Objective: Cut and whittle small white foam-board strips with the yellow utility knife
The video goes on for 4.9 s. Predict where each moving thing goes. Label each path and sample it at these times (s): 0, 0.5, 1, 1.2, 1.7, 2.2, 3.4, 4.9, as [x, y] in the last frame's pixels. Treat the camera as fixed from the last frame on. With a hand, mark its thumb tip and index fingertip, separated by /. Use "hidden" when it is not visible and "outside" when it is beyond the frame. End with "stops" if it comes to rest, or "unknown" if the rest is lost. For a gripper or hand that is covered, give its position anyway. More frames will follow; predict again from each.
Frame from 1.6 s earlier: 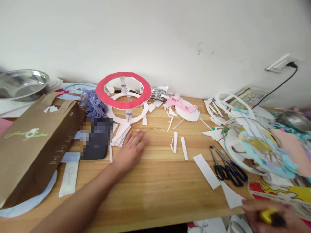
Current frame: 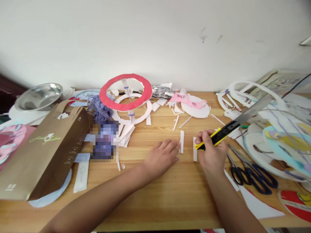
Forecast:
yellow utility knife: [227, 130] [226, 128] [242, 126] [243, 126] [236, 124] [187, 129] [164, 145] [163, 147]
white foam-board strip: [182, 141] [182, 141] [182, 141] [182, 141] [165, 137] [153, 135] stops
left hand: [177, 158]/[179, 144] [175, 164]/[177, 164] outside [192, 169]/[196, 165] [162, 156]/[171, 150] [146, 140]/[151, 135] stops
right hand: [203, 133]/[206, 133] [203, 133]/[206, 133] [221, 128]/[220, 130] [232, 129]/[225, 129] [228, 129]/[219, 128] [188, 138]/[185, 137] [172, 152]/[167, 142] [178, 158]/[165, 142]

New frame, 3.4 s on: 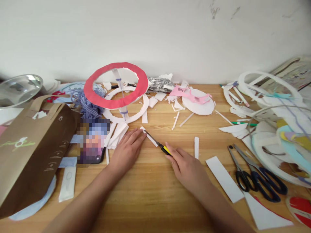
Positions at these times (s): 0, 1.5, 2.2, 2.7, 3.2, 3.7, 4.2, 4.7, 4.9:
yellow utility knife: [162, 147] [160, 149] [169, 158] [174, 165] [175, 166] [175, 166] [173, 165] stops
left hand: [139, 144]/[147, 134] [140, 144]/[148, 136] [141, 145]/[148, 138] [140, 146]/[150, 140] stops
right hand: [170, 156]/[165, 143] [176, 162]/[162, 144] [180, 172]/[174, 156] [186, 180]/[179, 162] [185, 182]/[180, 162] [184, 182]/[179, 163] [184, 180]/[177, 162] [186, 182]/[176, 164] [191, 184]/[176, 165]

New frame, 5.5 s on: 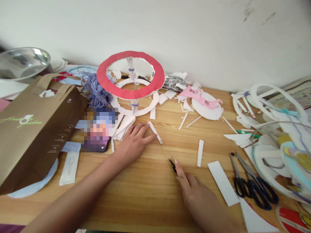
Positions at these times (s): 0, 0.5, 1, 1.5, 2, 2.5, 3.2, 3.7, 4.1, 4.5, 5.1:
yellow utility knife: [173, 165] [176, 164] [175, 162] [184, 178] [166, 145] [160, 142] [162, 143] [167, 139] [171, 144] [166, 145] [165, 144]
white foam-board strip: [155, 133] [155, 132] [155, 132] [155, 134] [148, 133] [140, 128] [150, 131] [147, 135] [147, 131] stops
left hand: [145, 140]/[156, 136] [145, 142]/[157, 137] [145, 143]/[160, 141] [145, 142]/[157, 137] [147, 136]/[149, 134] [140, 131]/[141, 137] [147, 137]/[143, 147] [148, 141]/[147, 149] [146, 138]/[145, 148] [144, 140]/[148, 135] [146, 140]/[150, 134]
right hand: [193, 185]/[177, 163] [188, 181]/[180, 162] [207, 188]/[179, 160] [206, 201]/[188, 174] [170, 155]/[168, 141] [166, 149]/[164, 138] [165, 146]/[169, 146] [174, 140]/[179, 144] [176, 147]/[179, 147] [169, 148]/[174, 148] [169, 147]/[176, 150]

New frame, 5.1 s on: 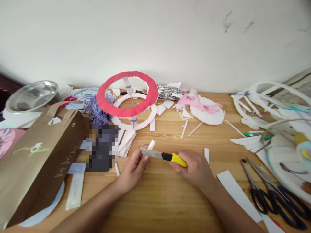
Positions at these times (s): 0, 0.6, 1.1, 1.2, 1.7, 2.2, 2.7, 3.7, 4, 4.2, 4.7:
yellow utility knife: [168, 157] [169, 154] [170, 155] [171, 155] [171, 159] [172, 157] [171, 156] [182, 156] [199, 141] [175, 152] [175, 156]
white foam-board strip: [150, 147] [150, 145] [149, 149] [150, 149] [153, 150] [152, 149] [151, 149] [166, 177] [160, 170] [159, 170] [161, 172]
left hand: [147, 156]/[151, 148] [148, 154]/[152, 152] [149, 157]/[148, 165] [149, 157]/[148, 165] [149, 158]/[151, 164] [149, 158]/[149, 165] [149, 158]/[151, 164] [157, 177]/[168, 182] [160, 174]/[164, 173] [161, 174]/[159, 171] [160, 174]/[162, 174]
right hand: [172, 161]/[180, 163] [172, 158]/[181, 160] [174, 159]/[182, 161] [174, 160]/[182, 161] [176, 161]/[182, 163] [176, 160]/[184, 162] [177, 158]/[183, 162] [168, 166]/[172, 163] [184, 150]/[183, 145] [171, 164]/[165, 156] [167, 170]/[168, 170]

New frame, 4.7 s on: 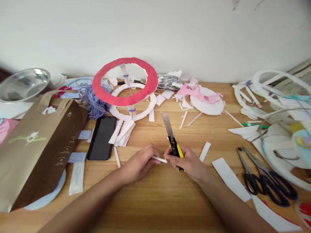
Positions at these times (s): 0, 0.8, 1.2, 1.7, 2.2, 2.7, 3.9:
yellow utility knife: [173, 144] [180, 145] [178, 143] [177, 143] [182, 145] [180, 144] [174, 147]
white foam-board strip: [160, 159] [158, 154] [158, 152] [157, 151] [150, 140] [166, 144] [164, 149]
left hand: [158, 161]/[160, 161] [155, 154]/[153, 139] [157, 157]/[164, 147] [158, 154]/[164, 148] [148, 140]/[153, 137] [159, 159]/[165, 141] [159, 164]/[166, 145]
right hand: [165, 157]/[166, 157] [167, 155]/[167, 157] [165, 154]/[164, 156] [166, 152]/[165, 155] [169, 154]/[165, 153] [166, 152]/[169, 148] [169, 152]/[168, 151]

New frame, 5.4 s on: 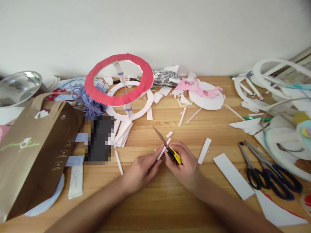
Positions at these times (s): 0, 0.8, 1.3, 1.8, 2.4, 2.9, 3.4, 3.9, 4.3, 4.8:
yellow utility knife: [169, 150] [176, 139] [175, 138] [173, 143] [183, 140] [163, 148] [164, 144] [163, 152] [168, 141] [174, 139]
white foam-board strip: [164, 149] [156, 146] [158, 150] [160, 163] [158, 142] [140, 133] [146, 133] [158, 154] [160, 155] [162, 155]
left hand: [159, 165]/[165, 146] [153, 148]/[156, 148] [154, 151]/[158, 154] [156, 165]/[160, 166] [149, 146]/[153, 145] [139, 138]/[140, 134] [142, 141]/[146, 139] [158, 158]/[163, 154] [158, 159]/[165, 153] [160, 161]/[166, 155]
right hand: [170, 155]/[167, 151] [169, 147]/[170, 142] [169, 146]/[167, 145] [167, 155]/[165, 152] [173, 149]/[173, 146] [170, 151]/[166, 139] [172, 148]/[167, 139] [162, 159]/[163, 147] [164, 152]/[164, 146] [167, 150]/[167, 146]

